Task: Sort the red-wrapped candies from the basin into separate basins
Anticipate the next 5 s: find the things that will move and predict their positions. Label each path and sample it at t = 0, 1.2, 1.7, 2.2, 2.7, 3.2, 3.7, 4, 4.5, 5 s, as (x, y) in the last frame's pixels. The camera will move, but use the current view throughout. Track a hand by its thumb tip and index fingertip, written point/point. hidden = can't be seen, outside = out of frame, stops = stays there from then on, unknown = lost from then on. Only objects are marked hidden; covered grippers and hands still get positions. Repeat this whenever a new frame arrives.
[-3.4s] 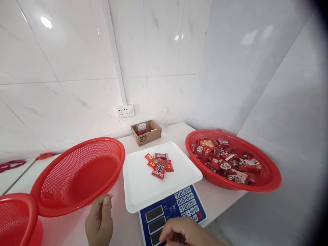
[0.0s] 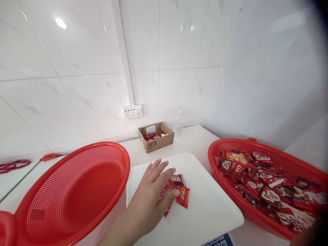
dark red candy with white lettering: (177, 180) (177, 180) (177, 180) (177, 180) (177, 180) (179, 178) (185, 193) (185, 191) (172, 190) (174, 188)
red candy packet with black characters: (165, 198) (165, 198) (165, 198) (170, 202) (171, 203) hidden hidden hidden hidden hidden
small orange-red candy with yellow lettering: (159, 175) (159, 175) (159, 175) (159, 175) (163, 172) hidden hidden hidden (179, 176) (182, 176)
small orange-red candy with yellow lettering: (182, 195) (182, 195) (182, 195) (183, 199) (177, 189) (178, 192) (172, 198) hidden hidden hidden

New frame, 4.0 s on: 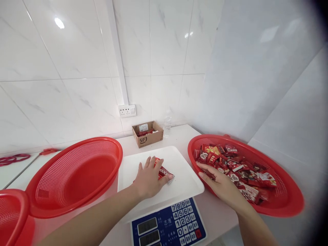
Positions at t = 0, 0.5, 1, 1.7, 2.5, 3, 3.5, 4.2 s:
dark red candy with white lettering: (166, 174) (156, 173) (157, 172) (151, 169) (147, 173) (148, 173) (152, 173) hidden
small orange-red candy with yellow lettering: hidden (161, 162) (164, 162) (161, 167) (169, 170) stops
small orange-red candy with yellow lettering: hidden hidden hidden hidden (137, 173) (140, 178) (153, 181) (115, 153)
left hand: (172, 175)/(163, 161) (157, 178)/(157, 152) (160, 184)/(161, 156) (159, 182)/(162, 162) (147, 181)/(145, 159) (141, 183)/(144, 176) (156, 186)/(152, 179) (116, 152)/(115, 154)

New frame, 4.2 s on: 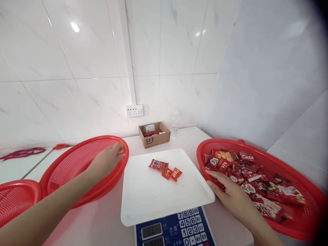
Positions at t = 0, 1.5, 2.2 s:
small orange-red candy with yellow lettering: (176, 174) (182, 171) hidden
small orange-red candy with yellow lettering: (121, 152) (115, 162) (115, 162)
left hand: (122, 151)/(121, 153) (184, 174)/(182, 170) (118, 149)/(124, 148)

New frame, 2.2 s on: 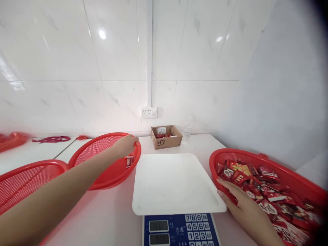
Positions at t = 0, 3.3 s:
red perforated plastic basin: (105, 161) (83, 181)
left hand: (134, 145)/(138, 144) (118, 190)/(127, 169)

